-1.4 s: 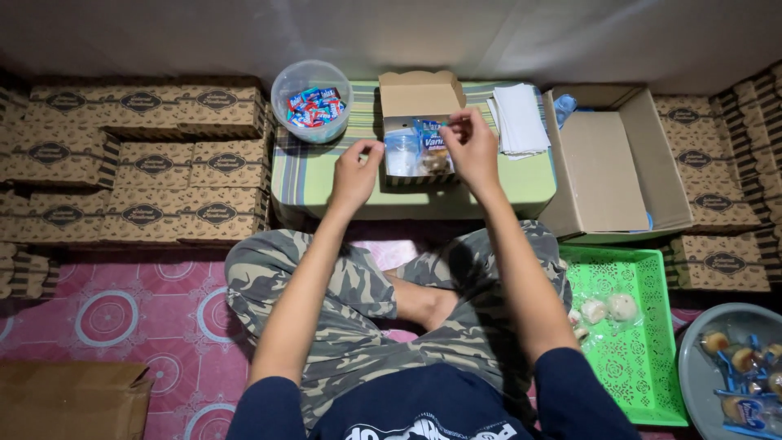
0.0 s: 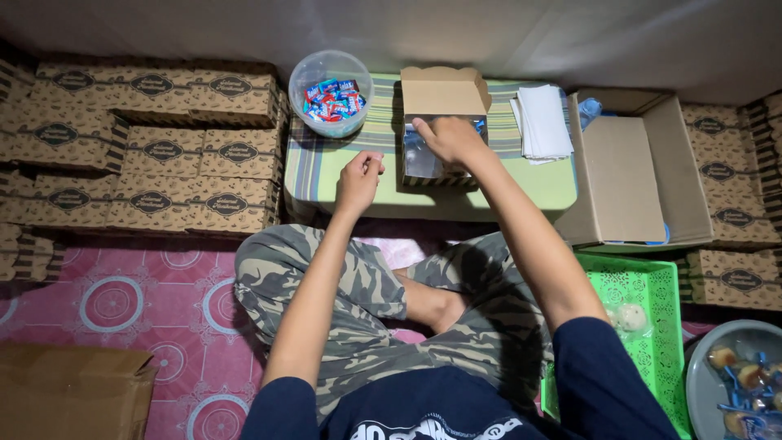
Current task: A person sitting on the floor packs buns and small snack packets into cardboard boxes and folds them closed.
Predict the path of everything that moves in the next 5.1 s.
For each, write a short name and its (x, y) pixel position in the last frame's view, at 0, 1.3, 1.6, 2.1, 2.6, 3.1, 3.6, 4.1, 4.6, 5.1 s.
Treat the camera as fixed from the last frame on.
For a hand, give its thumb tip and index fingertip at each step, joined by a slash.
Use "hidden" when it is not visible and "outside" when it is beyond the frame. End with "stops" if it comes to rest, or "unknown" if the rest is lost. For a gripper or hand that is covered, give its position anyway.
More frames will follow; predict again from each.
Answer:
patterned cardboard snack box: (442, 141) (450, 151) (449, 148) (449, 151) (448, 152) (448, 150) (445, 146) (442, 149) (443, 149) (425, 155)
left hand: (377, 161)/(383, 160) (410, 154)/(415, 121) (409, 176)/(413, 142) (410, 183)/(413, 148) (411, 182)/(415, 148) (408, 184)/(415, 151) (440, 146)/(429, 117) (422, 146)/(395, 128) (416, 150)/(397, 133) (389, 168)/(352, 180)
right hand: (417, 121)/(432, 142) (497, 152)/(495, 124) (492, 174)/(490, 142) (491, 182)/(490, 150) (489, 185)/(488, 155) (484, 187)/(485, 158) (460, 142)/(466, 117) (466, 153)/(478, 127) (468, 154)/(485, 129) (462, 166)/(481, 149)

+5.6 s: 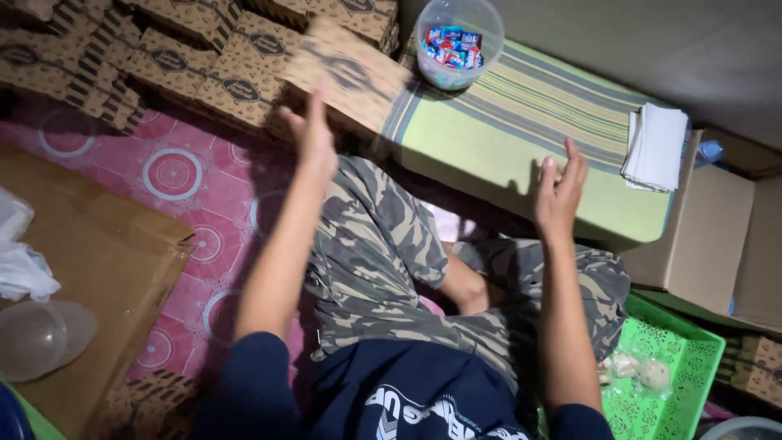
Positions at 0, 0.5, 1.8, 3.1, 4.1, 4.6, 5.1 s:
patterned cardboard snack box: (346, 76) (274, 63) (257, 15) hidden hidden hidden hidden
left hand: (316, 89)/(276, 113) (274, 87)/(239, 80) (281, 64)/(272, 42) (534, 148)/(533, 119) (532, 152)/(530, 120) stops
right hand: (547, 158)/(566, 137) (546, 159)/(558, 150) (542, 155)/(557, 146) (552, 151)/(567, 140) outside outside outside

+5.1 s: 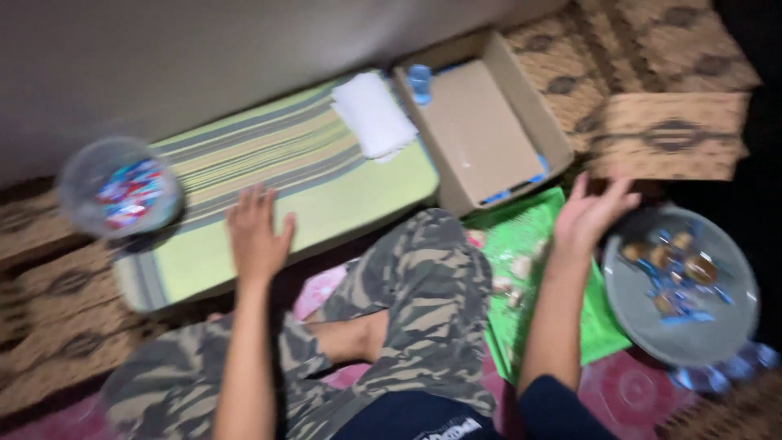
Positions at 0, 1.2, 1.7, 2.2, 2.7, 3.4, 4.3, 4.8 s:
patterned cardboard snack box: (672, 137) (268, 202) (274, 201) (273, 197) (263, 202) (255, 198) (285, 222) (272, 193)
left hand: (292, 217)/(271, 193) (222, 219)/(219, 202) (256, 214)/(223, 189) (221, 221)/(211, 197) (231, 217)/(248, 216) (224, 231)/(249, 223) (239, 219)/(216, 196) (225, 221)/(208, 197)
right hand: (624, 177)/(631, 177) (326, 216)/(325, 213) (321, 211)/(353, 194) (299, 225)/(347, 190) (279, 249)/(315, 185) (307, 217)/(296, 192) (319, 185)/(331, 158) (315, 155)/(326, 133)

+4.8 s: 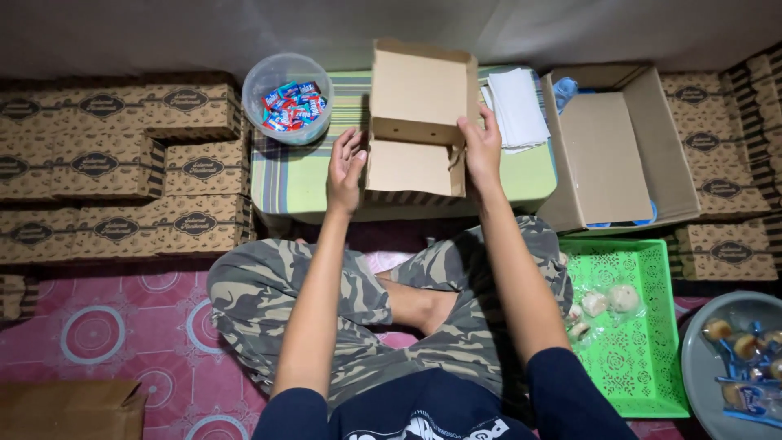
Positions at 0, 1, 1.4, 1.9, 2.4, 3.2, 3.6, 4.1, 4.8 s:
patterned cardboard snack box: (418, 139) (411, 144) (411, 147) (412, 148) (407, 151) (407, 185) stops
white paper napkin: (518, 109) (518, 109) (518, 109) (516, 99) (522, 96) (456, 221) (451, 229) (465, 227) (453, 247)
left hand: (365, 152)/(353, 127) (368, 149)/(357, 125) (366, 148)/(362, 128) (364, 147)/(363, 128) (365, 152)/(358, 129) (385, 217)/(384, 201) (389, 233)/(381, 208) (430, 232)/(422, 205) (391, 236)/(409, 226)
right hand: (460, 118)/(475, 101) (454, 130)/(459, 115) (499, 129)/(502, 118) (513, 129)/(521, 124) (543, 125)/(545, 121) (529, 197)/(518, 187) (524, 200)/(511, 188) (519, 202)/(511, 203) (508, 206)/(503, 205)

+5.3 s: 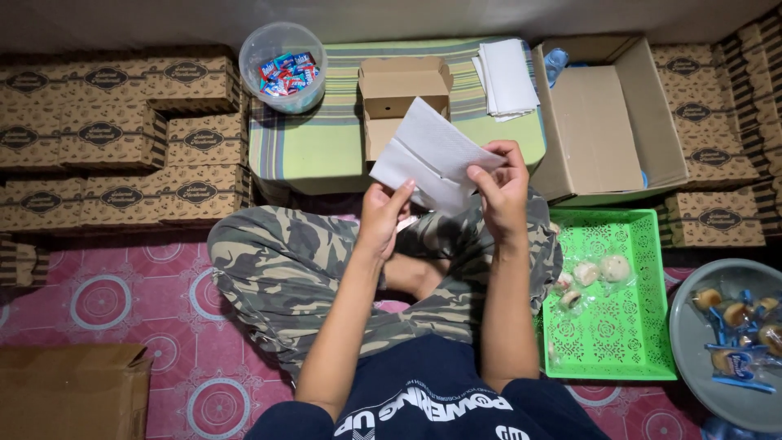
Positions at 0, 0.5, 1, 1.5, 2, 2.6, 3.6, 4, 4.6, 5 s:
white paper napkin: (434, 158) (398, 171) (412, 131) (409, 135) (417, 126) (411, 129) (406, 144) (406, 141) (404, 136) (403, 132)
left hand: (413, 184)/(404, 179) (395, 175)/(386, 177) (396, 156)/(381, 154) (391, 152)/(369, 135) (410, 162)/(395, 144) (437, 175)/(424, 150) (436, 182)/(428, 163) (438, 184)/(433, 162) (436, 185)/(426, 166) (427, 193)/(416, 183)
right hand: (468, 167)/(484, 149) (433, 185)/(434, 176) (450, 112)/(448, 108) (434, 114)/(431, 103) (440, 99)/(434, 91) (433, 105)/(426, 95) (438, 124)/(431, 110) (440, 121)/(434, 111) (422, 123)/(421, 109) (415, 147)/(413, 141)

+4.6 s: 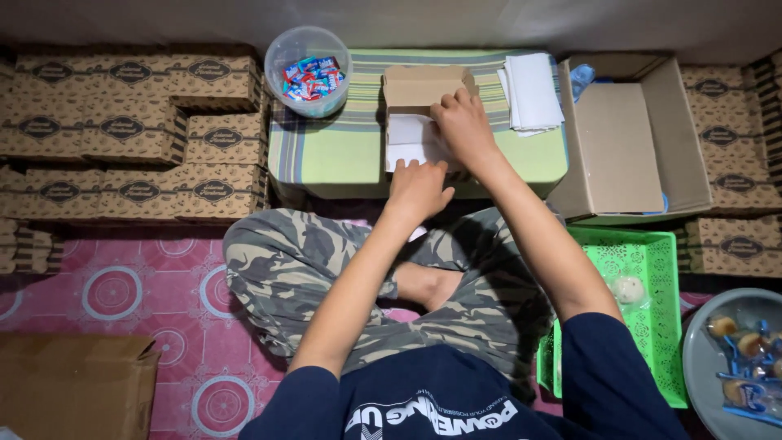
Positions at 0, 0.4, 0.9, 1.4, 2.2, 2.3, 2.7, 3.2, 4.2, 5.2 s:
patterned cardboard snack box: (426, 125) (426, 125) (426, 125) (426, 125) (426, 125) (426, 125) (426, 125) (416, 111) (420, 110) (424, 117)
sealed water cup with blue lid: (582, 79) (582, 79) (582, 79) (582, 79) (582, 79) (582, 79) (582, 79) (582, 79) (617, 66) (403, 127)
left hand: (449, 191)/(439, 172) (439, 199)/(428, 188) (438, 202)/(427, 193) (437, 201)/(428, 191) (433, 202)/(426, 191) (432, 200)/(424, 190) (411, 141)/(405, 124) (380, 113)/(373, 104) (382, 117)/(377, 108) (391, 143)/(363, 94)
right hand: (437, 128)/(437, 114) (429, 152)/(427, 145) (410, 152)/(398, 133) (403, 145)/(392, 128) (424, 148)/(419, 135) (422, 145)/(417, 133) (517, 111)/(515, 109) (594, 71)/(600, 62) (643, 49)/(609, 57) (415, 106)/(408, 102)

